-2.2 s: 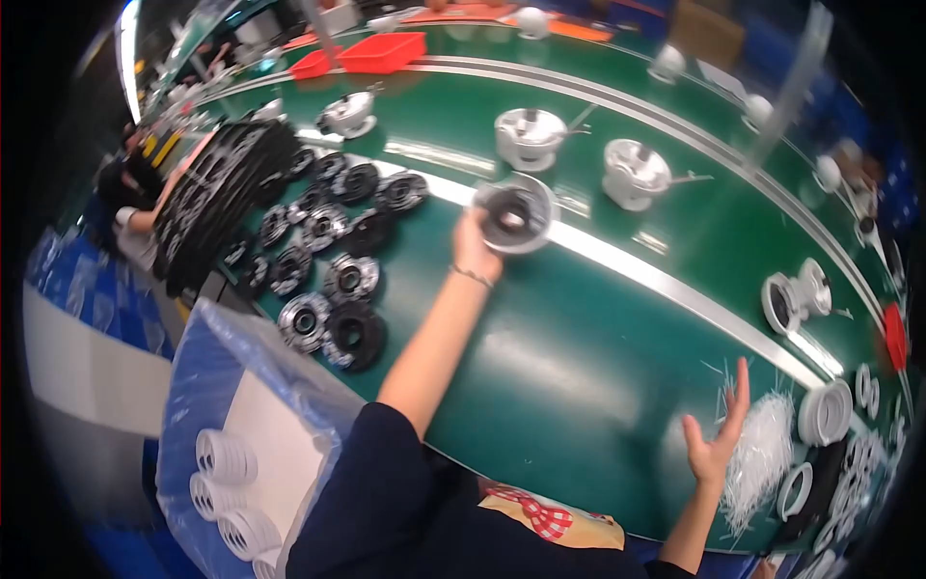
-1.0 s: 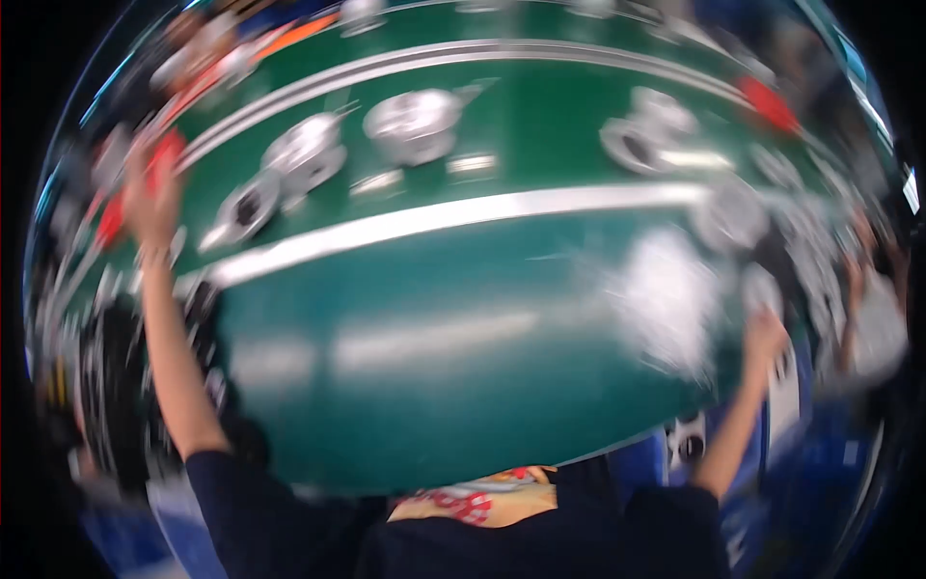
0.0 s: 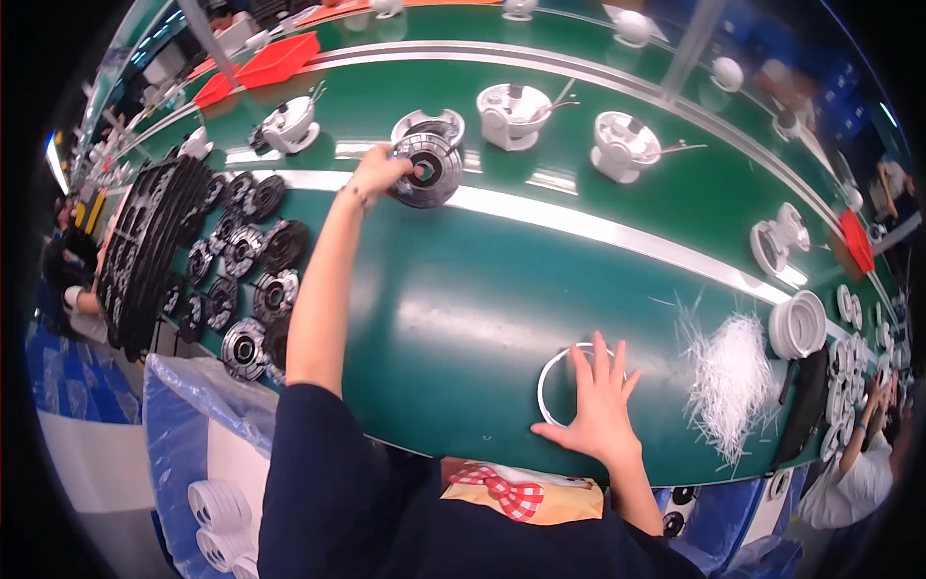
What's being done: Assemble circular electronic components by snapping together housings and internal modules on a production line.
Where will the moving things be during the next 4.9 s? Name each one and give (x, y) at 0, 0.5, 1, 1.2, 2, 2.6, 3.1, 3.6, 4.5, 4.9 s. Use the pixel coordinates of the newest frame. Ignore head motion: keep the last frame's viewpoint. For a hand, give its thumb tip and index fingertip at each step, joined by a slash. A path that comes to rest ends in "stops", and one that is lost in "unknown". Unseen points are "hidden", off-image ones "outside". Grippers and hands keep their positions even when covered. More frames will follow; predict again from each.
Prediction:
white housing ring: (579, 388) (601, 316) (619, 292) (586, 297) (557, 312) (553, 307) (552, 311) (544, 310) (569, 275) (572, 166)
black round circuit module: (425, 169) (570, 287) (526, 259) (536, 274) (537, 311) (546, 310) (552, 314) (545, 316) (571, 277) (573, 165)
left hand: (415, 170)/(413, 161) (552, 332)/(539, 259) (489, 264)/(498, 244) (526, 311)/(523, 256) (506, 269)/(558, 268) (494, 264)/(547, 267) (497, 264)/(559, 272) (491, 279)/(549, 285) (503, 243)/(533, 237) (536, 137)/(545, 139)
right hand: (546, 428)/(584, 348) (603, 309)/(599, 272) (608, 297)/(630, 254) (565, 302)/(611, 255) (516, 342)/(594, 277) (514, 349)/(589, 271) (509, 353)/(593, 275) (506, 349)/(588, 271) (571, 343)/(632, 282) (799, 335)/(807, 333)

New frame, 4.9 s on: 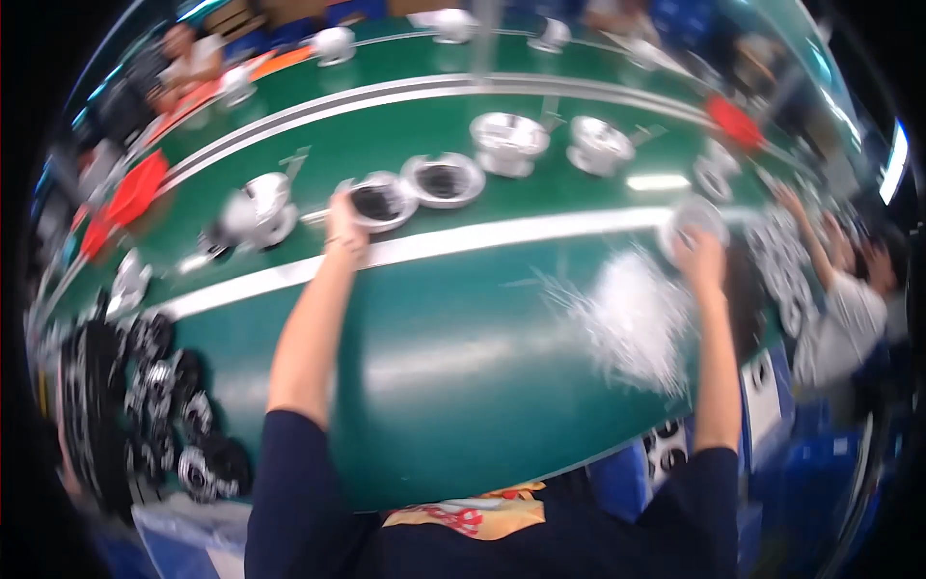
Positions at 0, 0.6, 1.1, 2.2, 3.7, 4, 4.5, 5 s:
white housing ring: (379, 201) (567, 183) stops
black round circuit module: (376, 201) (566, 183) stops
white housing ring: (696, 229) (674, 201) (411, 367) (371, 318) (361, 337) (360, 338) (352, 349) (344, 347)
black round circuit module: (216, 239) (216, 239) (219, 255) (343, 334) (336, 351) (356, 344) stops
left hand: (347, 187)/(357, 185) (209, 226)/(194, 221) (235, 244)/(215, 230) (329, 333)/(360, 298) (319, 330)/(364, 296) (339, 343)/(379, 309) (326, 323)/(384, 302) (312, 321)/(382, 302)
right hand: (677, 238)/(688, 232) (693, 238)/(696, 237) (438, 412)/(431, 342) (365, 357)/(423, 259) (383, 383)/(406, 265) (370, 375)/(415, 282) (369, 393)/(396, 290) (370, 392)/(387, 285)

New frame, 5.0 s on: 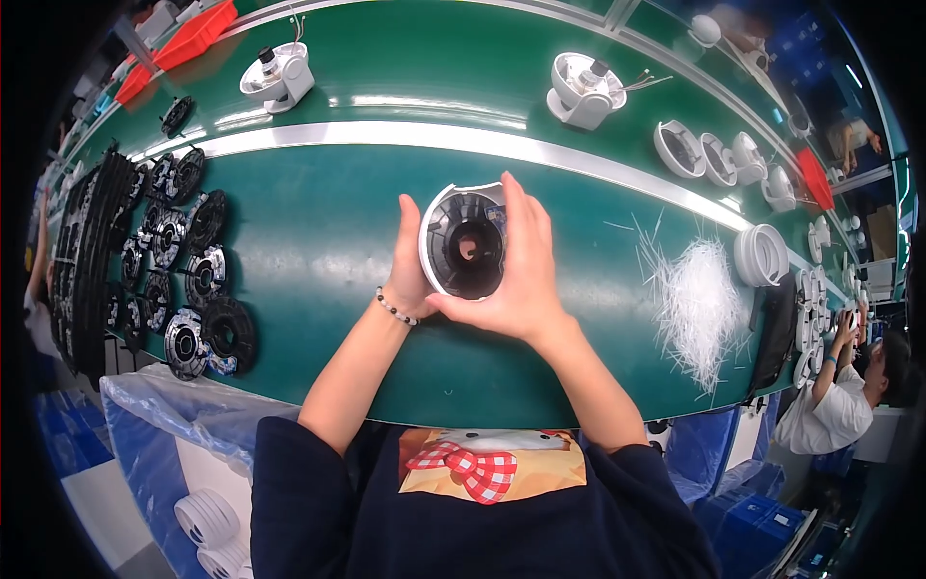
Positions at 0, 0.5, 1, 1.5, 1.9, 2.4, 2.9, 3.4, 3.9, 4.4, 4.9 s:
white housing ring: (466, 243) (468, 243) (518, 92) (729, 166) stops
black round circuit module: (469, 246) (469, 244) (501, 94) (729, 167) stops
white housing ring: (765, 255) (765, 255) (781, 257) (793, 262) (628, 264) (509, 326) (505, 314) (494, 227) (462, 242) (456, 257) (466, 260)
black round circuit module: (207, 219) (207, 219) (207, 219) (207, 219) (209, 218) (370, 126) (445, 156) (480, 229) (466, 245) (459, 260) (468, 263)
left hand: (397, 190)/(489, 195) (440, 221)/(486, 216) (432, 71)/(455, 72) (314, 75)/(318, 68) (232, 215)/(229, 172) (372, 107)/(373, 94) (426, 187)/(395, 143) (440, 265)/(479, 204) (391, 200)/(477, 196) (399, 195)/(486, 205) (467, 216)/(495, 209)
right hand: (444, 297)/(515, 180) (443, 291)/(511, 190) (744, 245)/(762, 238) (786, 279)/(788, 282) (652, 308)/(666, 299) (528, 336)/(539, 278) (491, 359)/(520, 259) (462, 279)/(546, 173) (435, 298)/(515, 180) (451, 314)/(509, 180) (458, 296)/(498, 199)

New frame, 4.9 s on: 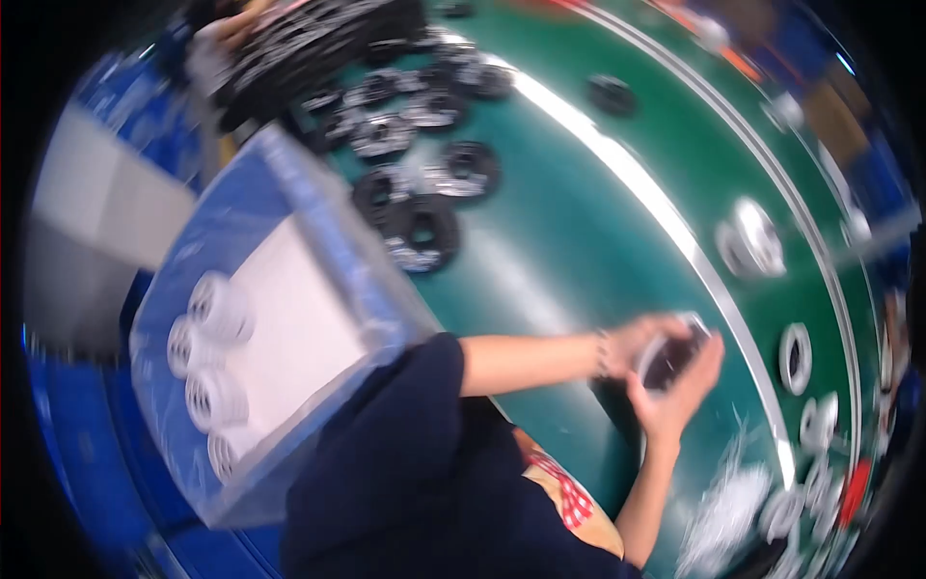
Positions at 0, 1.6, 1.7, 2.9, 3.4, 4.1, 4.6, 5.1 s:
white housing ring: (671, 356) (764, 248) (762, 243) (822, 334) stops
black round circuit module: (671, 359) (775, 260) (770, 253) (822, 334) stops
white housing ring: (783, 512) (796, 512) (791, 515) (676, 388) (687, 400) (702, 381) (687, 348) (679, 344)
black round circuit module: (612, 96) (612, 96) (612, 96) (677, 220) (656, 332) (688, 354) (697, 350) (702, 351)
left hand: (686, 328)/(701, 338) (697, 163)/(698, 172) (701, 159)/(700, 168) (656, 212)/(662, 198) (622, 332)/(609, 259) (668, 338)/(675, 319) (654, 273)/(685, 311) unknown
right hand: (630, 371)/(713, 335) (771, 497)/(773, 499) (774, 504)/(776, 508) (652, 436)/(713, 388) (646, 426)/(730, 382) (672, 402)/(728, 372) (638, 383)/(736, 333) (626, 370)/(722, 331)

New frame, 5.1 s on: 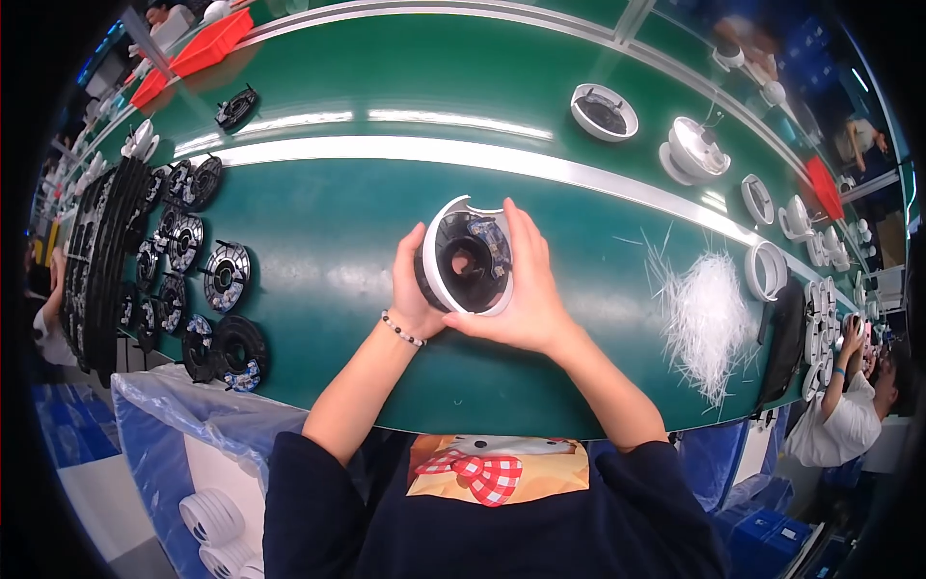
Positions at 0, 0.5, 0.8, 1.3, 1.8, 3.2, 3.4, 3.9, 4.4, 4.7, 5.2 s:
white housing ring: (469, 258) (463, 266) (462, 268) (463, 280) (507, 214) (587, 99) stops
black round circuit module: (466, 261) (463, 268) (462, 271) (463, 280) (507, 219) (587, 100) stops
white housing ring: (767, 271) (767, 271) (767, 271) (767, 271) (767, 271) (544, 302) (544, 306) (551, 276) (561, 267) (569, 258) (533, 249)
black round circuit module: (237, 107) (237, 107) (237, 107) (237, 107) (237, 107) (299, 106) (334, 105) (461, 209) (463, 238) (471, 237) (483, 254)
right hand: (456, 315)/(519, 199) (463, 328)/(495, 205) (469, 326)/(499, 202) (465, 332)/(500, 217) (506, 302)/(579, 196) (537, 354)/(560, 352) (528, 357)/(542, 304) (553, 303)/(565, 231) (621, 271)/(549, 224) (625, 272)/(564, 212) (521, 299)/(556, 202)

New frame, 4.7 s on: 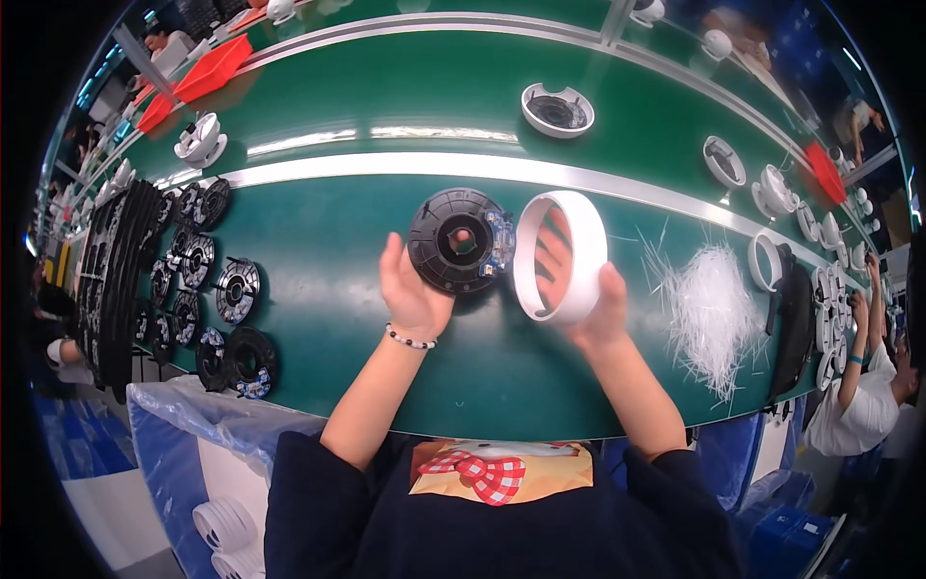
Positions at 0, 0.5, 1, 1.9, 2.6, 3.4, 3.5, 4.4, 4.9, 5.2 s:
white housing ring: (560, 258) (525, 251) (555, 308) (580, 279) (463, 270) (442, 261) (439, 255) (454, 244) (442, 237) (421, 239)
black round circuit module: (460, 240) (470, 256) (437, 245) (430, 250) (460, 270) (438, 263) (433, 256) (422, 257) (411, 247) (402, 242)
left hand: (396, 232)/(443, 209) (413, 225)/(482, 215) (388, 216)/(455, 203) (372, 219)/(437, 195) (417, 228)/(471, 212) (391, 244)/(441, 205) (391, 248)/(435, 206) (391, 218)/(444, 189) (389, 227)/(431, 198) (357, 237)/(405, 186)
right hand: (610, 265)/(554, 214) (513, 298)/(544, 204) (579, 358)/(525, 289) (585, 326)/(599, 270) (443, 328)/(493, 221) (429, 317)/(474, 204) (418, 312)/(464, 202) (424, 294)/(438, 186) (400, 285)/(437, 183) (433, 251)/(476, 169)

